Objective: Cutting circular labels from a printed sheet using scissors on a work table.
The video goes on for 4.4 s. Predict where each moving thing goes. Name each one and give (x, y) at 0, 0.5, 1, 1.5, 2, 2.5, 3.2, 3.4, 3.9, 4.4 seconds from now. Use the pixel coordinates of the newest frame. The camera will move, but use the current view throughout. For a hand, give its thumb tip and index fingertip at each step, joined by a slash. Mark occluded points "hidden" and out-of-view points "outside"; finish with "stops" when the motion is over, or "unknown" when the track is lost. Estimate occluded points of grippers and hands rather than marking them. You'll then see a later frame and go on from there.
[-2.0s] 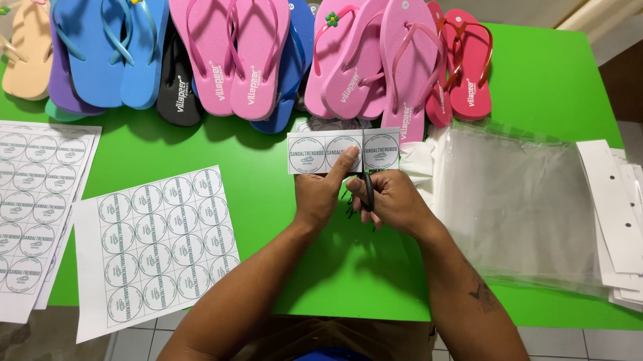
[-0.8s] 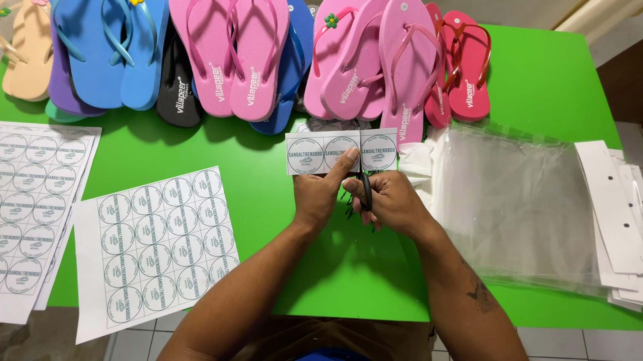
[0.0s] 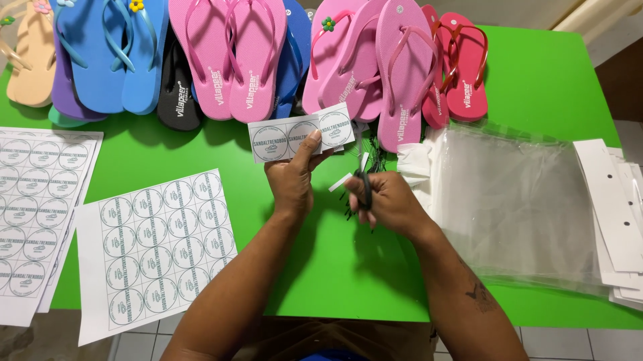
black-handled scissors: (362, 172) (430, 154) (426, 156) (426, 153) (419, 153) (420, 154) (372, 165) (353, 182) stops
paper strip with two round labels: (285, 138) (303, 147) (234, 169) stops
single square paper label: (336, 125) (378, 148) (379, 143) (363, 152) (358, 151) (356, 151) (326, 133) (320, 130) (331, 138) (331, 138)
left hand: (318, 134)/(303, 125) (336, 141)/(337, 146) (244, 138)/(280, 135) (357, 157)/(348, 164) (358, 154)/(352, 157) (359, 159)/(352, 162) (331, 139)/(328, 144) (324, 134)/(321, 141) (337, 142)/(331, 152) (338, 142)/(331, 153)
right hand: (344, 178)/(351, 208) (383, 146)/(410, 140) (381, 148)/(405, 141) (394, 139)/(408, 138) (376, 152)/(399, 142) (377, 152)/(400, 141) (360, 164)/(351, 192) (340, 184)/(346, 216) stops

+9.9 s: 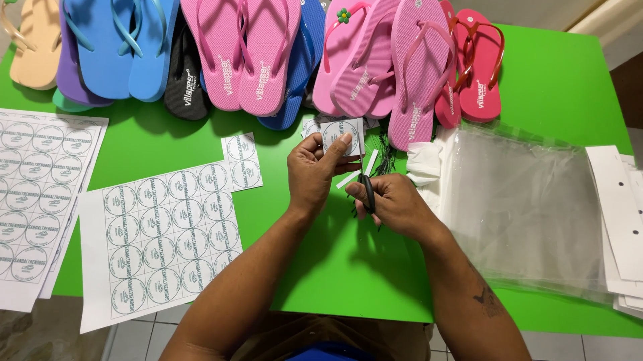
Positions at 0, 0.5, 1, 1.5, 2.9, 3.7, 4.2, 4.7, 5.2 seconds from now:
black-handled scissors: (364, 178) (362, 178) (365, 178) (364, 178) (362, 178) (366, 178) (366, 178) (365, 177) (385, 165)
single square paper label: (342, 138) (340, 141) (343, 146) (342, 146) (341, 147) (345, 153) stops
right hand: (347, 184)/(359, 217) (345, 187)/(358, 219) (348, 183)/(359, 212) (348, 183)/(359, 215) (346, 185)/(359, 217) (348, 181)/(359, 211) (348, 180)/(359, 214) (346, 182)/(358, 215) (361, 155)/(363, 199)

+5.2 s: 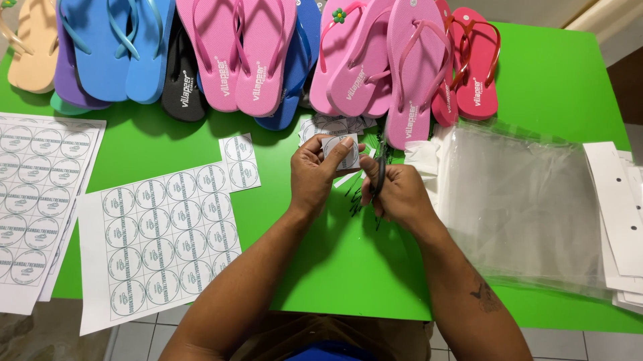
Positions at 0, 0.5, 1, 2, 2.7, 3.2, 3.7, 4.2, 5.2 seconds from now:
black-handled scissors: (382, 163) (424, 151) (444, 151) (427, 154) (421, 155) (418, 153) (419, 153) (430, 148) (427, 149)
paper strip with two round labels: (239, 161) (239, 161) (239, 161) (239, 161) (239, 161) (245, 162) (280, 140) (378, 136) (361, 141)
single square paper label: (341, 151) (368, 155) (347, 149) (347, 149) (347, 149) (347, 149) (347, 149) hidden hidden
left hand: (356, 137)/(349, 143) (361, 147)/(359, 150) (347, 153)/(342, 151) (337, 156)/(335, 151) (309, 158)/(309, 151) (241, 176)/(217, 140) (278, 153)/(268, 129) (352, 129)/(349, 127) (376, 147)/(369, 149)
right hand: (358, 154)/(360, 198) (386, 148)/(411, 139) (409, 135)/(432, 132) (387, 144)/(409, 138) (385, 145)/(407, 140) (379, 148)/(402, 142) (381, 146)/(404, 139) (393, 143)/(420, 135) (390, 145)/(417, 135)

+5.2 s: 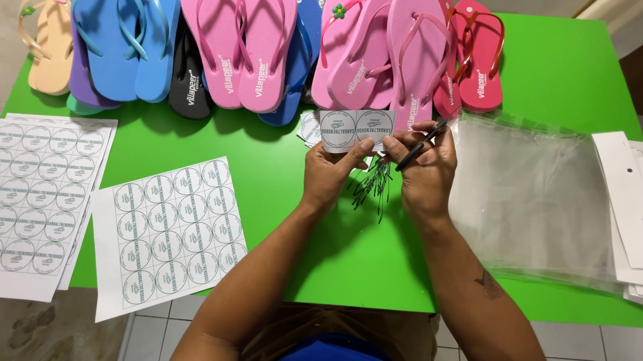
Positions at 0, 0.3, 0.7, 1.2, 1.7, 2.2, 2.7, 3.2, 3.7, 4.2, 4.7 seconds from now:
black-handled scissors: (426, 140) (428, 140) (423, 142) (384, 155) (366, 172) stops
paper strip with two round labels: (357, 131) (359, 128) (350, 133) (320, 121) stops
left hand: (374, 138)/(368, 141) (369, 137)/(362, 134) (379, 142)/(374, 146) (352, 127)/(352, 130) (353, 128)/(355, 132) (351, 129)/(352, 131) (351, 128)/(352, 130) (351, 128)/(352, 132) (351, 130)/(352, 130) stops
right hand: (389, 137)/(416, 127) (394, 136)/(421, 127) (385, 139)/(412, 128) (370, 150)/(359, 174) (351, 169)/(355, 202) (350, 172)/(357, 204) (351, 171)/(355, 205) (347, 172)/(357, 206) stops

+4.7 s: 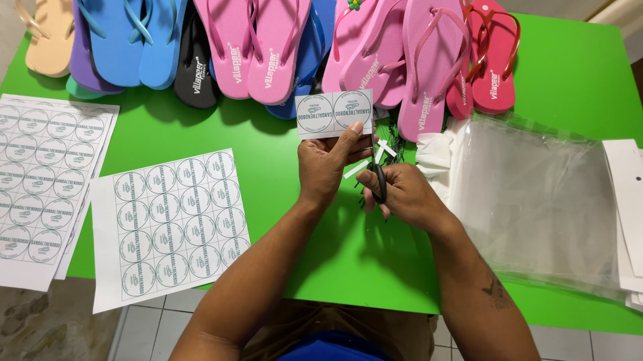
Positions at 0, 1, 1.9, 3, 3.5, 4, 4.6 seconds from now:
paper strip with two round labels: (334, 114) (332, 121) (331, 122) (335, 124) (335, 124) (334, 125) (337, 129)

